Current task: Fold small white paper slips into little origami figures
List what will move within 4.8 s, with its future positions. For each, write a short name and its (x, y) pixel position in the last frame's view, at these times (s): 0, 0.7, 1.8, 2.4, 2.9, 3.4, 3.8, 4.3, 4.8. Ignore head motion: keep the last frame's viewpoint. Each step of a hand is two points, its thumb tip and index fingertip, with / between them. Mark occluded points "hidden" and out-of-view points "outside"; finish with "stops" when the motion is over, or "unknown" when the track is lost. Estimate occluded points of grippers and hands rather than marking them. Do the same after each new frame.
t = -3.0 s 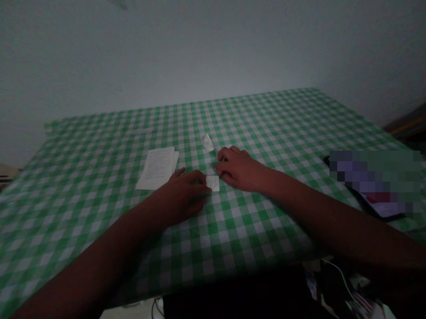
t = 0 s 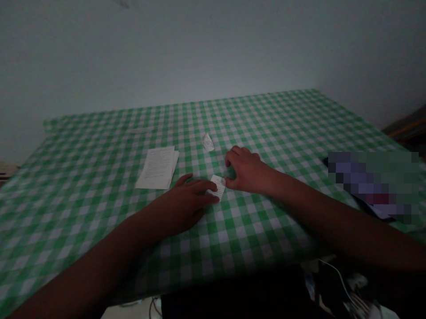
right hand: (225, 181)/(228, 169) (221, 194)/(223, 180) (225, 181)/(229, 171) (225, 181)/(229, 171) (224, 182)/(228, 173) (223, 186)/(228, 173) (224, 185)/(228, 172) (224, 182)/(228, 173) (226, 175)/(216, 172)

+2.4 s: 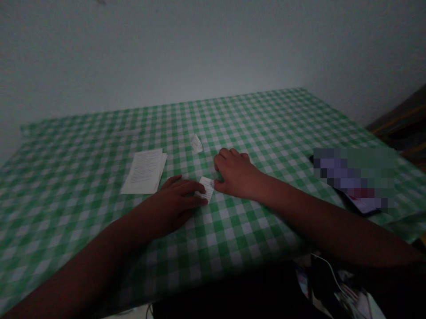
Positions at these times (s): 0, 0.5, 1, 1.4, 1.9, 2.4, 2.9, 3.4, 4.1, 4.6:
small white paper slip: (206, 189) (206, 190) (206, 189) (206, 189) (206, 188) (207, 190) (203, 188) (199, 190) (198, 188) (196, 188)
left hand: (191, 208)/(208, 205) (189, 209)/(207, 205) (190, 210)/(207, 207) (191, 211)/(209, 207) (191, 211)/(210, 207) (188, 211)/(202, 210) (185, 201)/(199, 195) (196, 199)/(198, 191) (190, 191)/(197, 183) (188, 192)/(200, 184)
right hand: (215, 182)/(218, 172) (214, 184)/(218, 174) (213, 187)/(217, 174) (214, 186)/(218, 173) (214, 184)/(218, 174) (215, 177)/(205, 174) (213, 184)/(205, 187) (210, 190)/(202, 193) (206, 195)/(203, 190) (208, 193)/(207, 193)

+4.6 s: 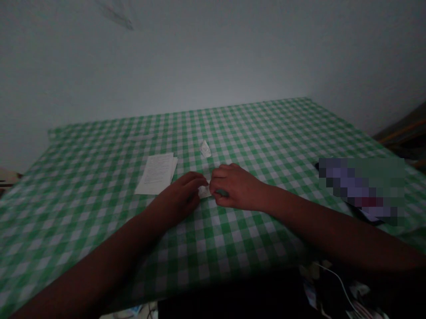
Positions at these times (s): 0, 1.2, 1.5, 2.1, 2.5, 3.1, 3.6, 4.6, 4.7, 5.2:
left hand: (197, 194)/(209, 187) (199, 189)/(202, 183) (194, 189)/(196, 184) (202, 191)/(200, 185) (201, 189)/(205, 179) (197, 186)/(203, 172) (195, 186)/(202, 170) (196, 188)/(195, 186) (196, 189)/(200, 184) (203, 196)/(208, 191)
right hand: (216, 196)/(215, 196) (212, 206)/(210, 204) (214, 204)/(210, 200) (214, 204)/(212, 200) (214, 202)/(214, 198) (215, 202)/(214, 199) (218, 192)/(217, 192) (217, 196)/(216, 195) (217, 198)/(216, 197) (218, 192)/(219, 193)

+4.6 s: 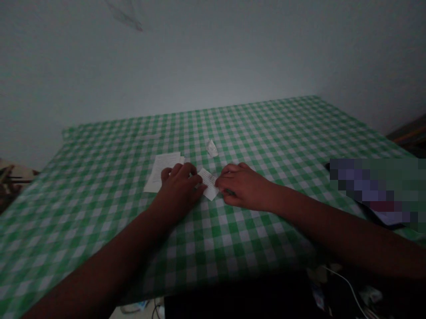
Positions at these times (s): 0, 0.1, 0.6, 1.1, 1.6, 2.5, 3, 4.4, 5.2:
left hand: (203, 186)/(202, 184) (203, 187)/(207, 182) (209, 194)/(214, 189) (210, 197)/(215, 193) (199, 195)/(215, 187) (216, 196)/(217, 187) (212, 192)/(212, 184) (209, 191)/(209, 188) (209, 188)/(208, 185)
right hand: (224, 195)/(223, 194) (223, 196)/(223, 196) (225, 190)/(226, 191) (228, 185)/(225, 187) (227, 194)/(220, 186) (220, 187)/(219, 186) (221, 188)/(215, 189) (222, 196)/(212, 187) (222, 197)/(211, 189)

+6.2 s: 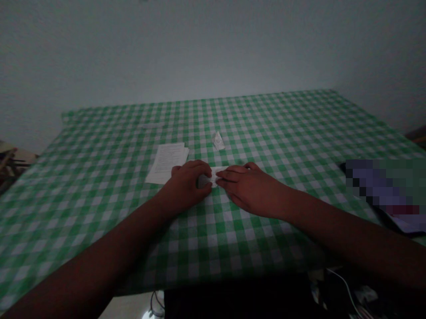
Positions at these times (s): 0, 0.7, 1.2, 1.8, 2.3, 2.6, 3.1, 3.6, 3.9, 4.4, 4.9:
left hand: (210, 184)/(212, 178) (214, 184)/(214, 175) (214, 184)/(213, 172) (214, 185)/(216, 174) (214, 186)/(216, 175) (214, 185)/(215, 175) (215, 189)/(219, 181) (215, 190)/(220, 181) (215, 189)/(218, 179) (214, 189)/(219, 181) (217, 191)/(218, 182)
right hand: (229, 192)/(216, 183) (229, 192)/(216, 183) (229, 191)/(217, 184) (228, 191)/(216, 183) (231, 187)/(221, 183) (239, 175)/(233, 174) (227, 184)/(225, 174) (227, 183)/(229, 176) (233, 171)/(235, 167) (230, 186)/(221, 188) (236, 196)/(221, 188)

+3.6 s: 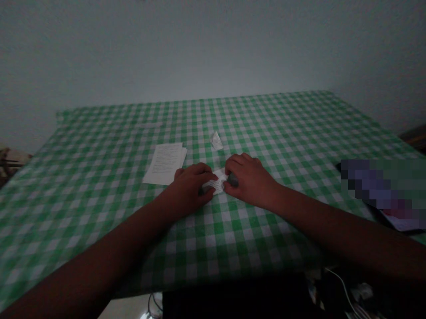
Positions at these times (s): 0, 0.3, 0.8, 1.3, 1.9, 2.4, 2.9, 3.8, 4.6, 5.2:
right hand: (226, 183)/(228, 176) (231, 171)/(233, 167) (228, 187)/(219, 188) (234, 196)/(219, 189) (228, 206)/(216, 185) (226, 213)/(216, 184) (225, 214)/(216, 183) (228, 205)/(215, 187) (229, 192)/(217, 190) (219, 185)/(220, 182)

